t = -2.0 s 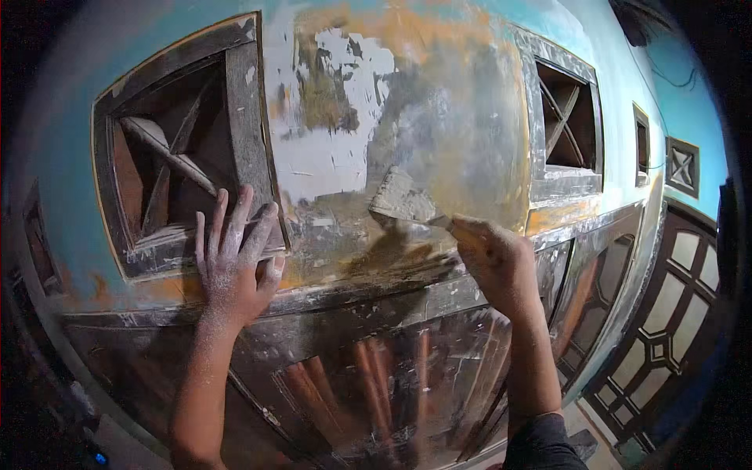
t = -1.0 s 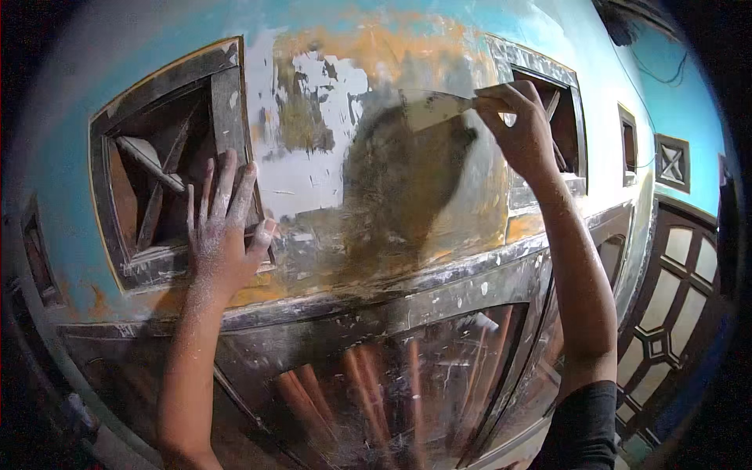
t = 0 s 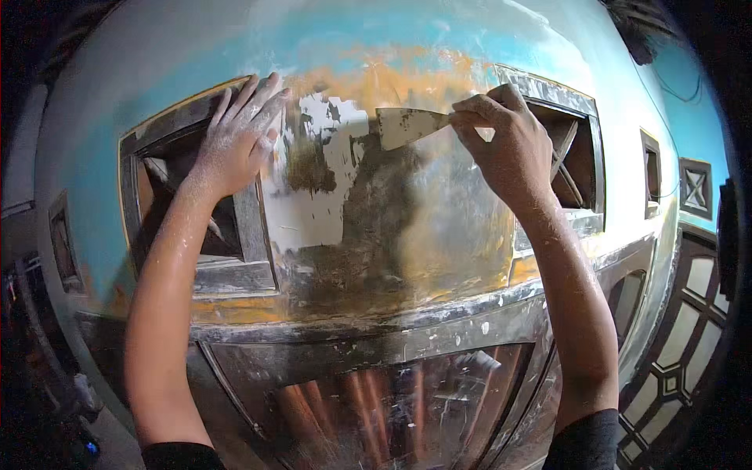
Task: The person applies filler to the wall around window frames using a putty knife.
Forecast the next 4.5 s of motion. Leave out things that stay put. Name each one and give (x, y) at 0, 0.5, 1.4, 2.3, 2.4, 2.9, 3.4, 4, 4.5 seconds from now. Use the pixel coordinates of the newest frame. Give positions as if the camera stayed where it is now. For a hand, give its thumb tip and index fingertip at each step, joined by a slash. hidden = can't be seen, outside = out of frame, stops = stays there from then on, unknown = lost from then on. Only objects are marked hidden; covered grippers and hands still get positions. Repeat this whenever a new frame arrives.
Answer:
putty knife with yellow handle: (435, 121) (434, 115) (443, 123) (387, 282) (387, 288) (343, 311) (304, 284) (304, 284) (283, 250)
left hand: (266, 126)/(284, 89) (266, 122)/(285, 87) (268, 125)/(288, 90) (282, 240)/(280, 190) (297, 272)/(290, 224) (359, 381)/(339, 318) (312, 337)/(301, 284) (309, 334)/(300, 283) (291, 299)/(280, 246)
right hand: (457, 122)/(459, 110) (457, 113)/(461, 103) (473, 124)/(472, 112) (411, 320)/(407, 288) (414, 331)/(408, 292) (360, 366)/(356, 327) (454, 226)/(458, 177) (478, 209)/(480, 168) (482, 205)/(484, 165)

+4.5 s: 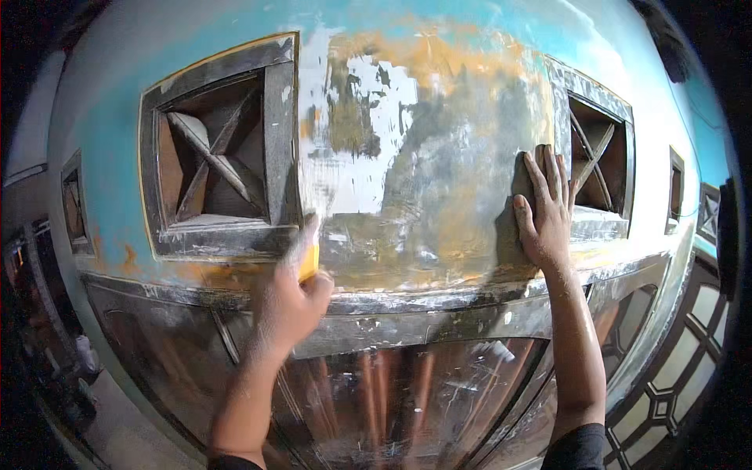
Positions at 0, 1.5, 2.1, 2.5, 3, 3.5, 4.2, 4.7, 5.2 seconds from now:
putty knife with yellow handle: (315, 216) (308, 112) (313, 90) (317, 83) (303, 66) (294, 65) (317, 278) (329, 263) (327, 275)
left hand: (317, 269)/(312, 212) (308, 159)/(292, 116) (317, 129)/(298, 95) (325, 117)/(301, 101) (304, 99)/(282, 88) (287, 114)/(283, 68) (322, 326)/(311, 273) (334, 317)/(320, 270) (330, 328)/(317, 276)
right hand: (519, 194)/(525, 154) (491, 174)/(497, 129) (492, 174)/(497, 130) (494, 175)/(500, 132) (495, 178)/(502, 135) (496, 177)/(502, 134) (504, 184)/(510, 143) (511, 207)/(521, 168) (505, 271)/(524, 235)

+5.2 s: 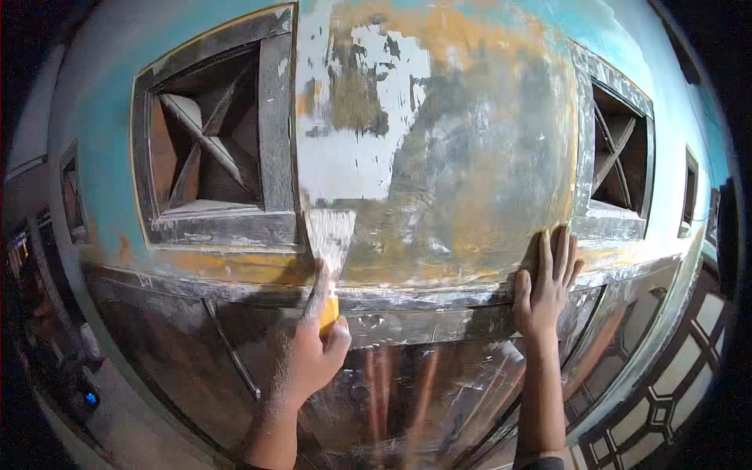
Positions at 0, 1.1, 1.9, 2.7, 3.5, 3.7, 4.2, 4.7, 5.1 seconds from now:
putty knife with yellow handle: (329, 266) (340, 256) (362, 235) (372, 160) (390, 103) (392, 112) (345, 85) (356, 86) (375, 105)
left hand: (331, 323)/(319, 267) (344, 318)/(331, 261) (356, 291)/(349, 227) (365, 228)/(364, 160) (392, 161)/(376, 106) (400, 158)/(378, 136) (355, 136)/(336, 97) (368, 139)/(341, 98) (386, 162)/(355, 126)
right hand: (521, 266)/(542, 229) (448, 308)/(464, 270) (453, 308)/(469, 269) (512, 224)/(529, 179) (521, 223)/(536, 182) (518, 224)/(533, 183) (518, 227)/(533, 185) (520, 229)/(537, 187) (524, 230)/(538, 189)

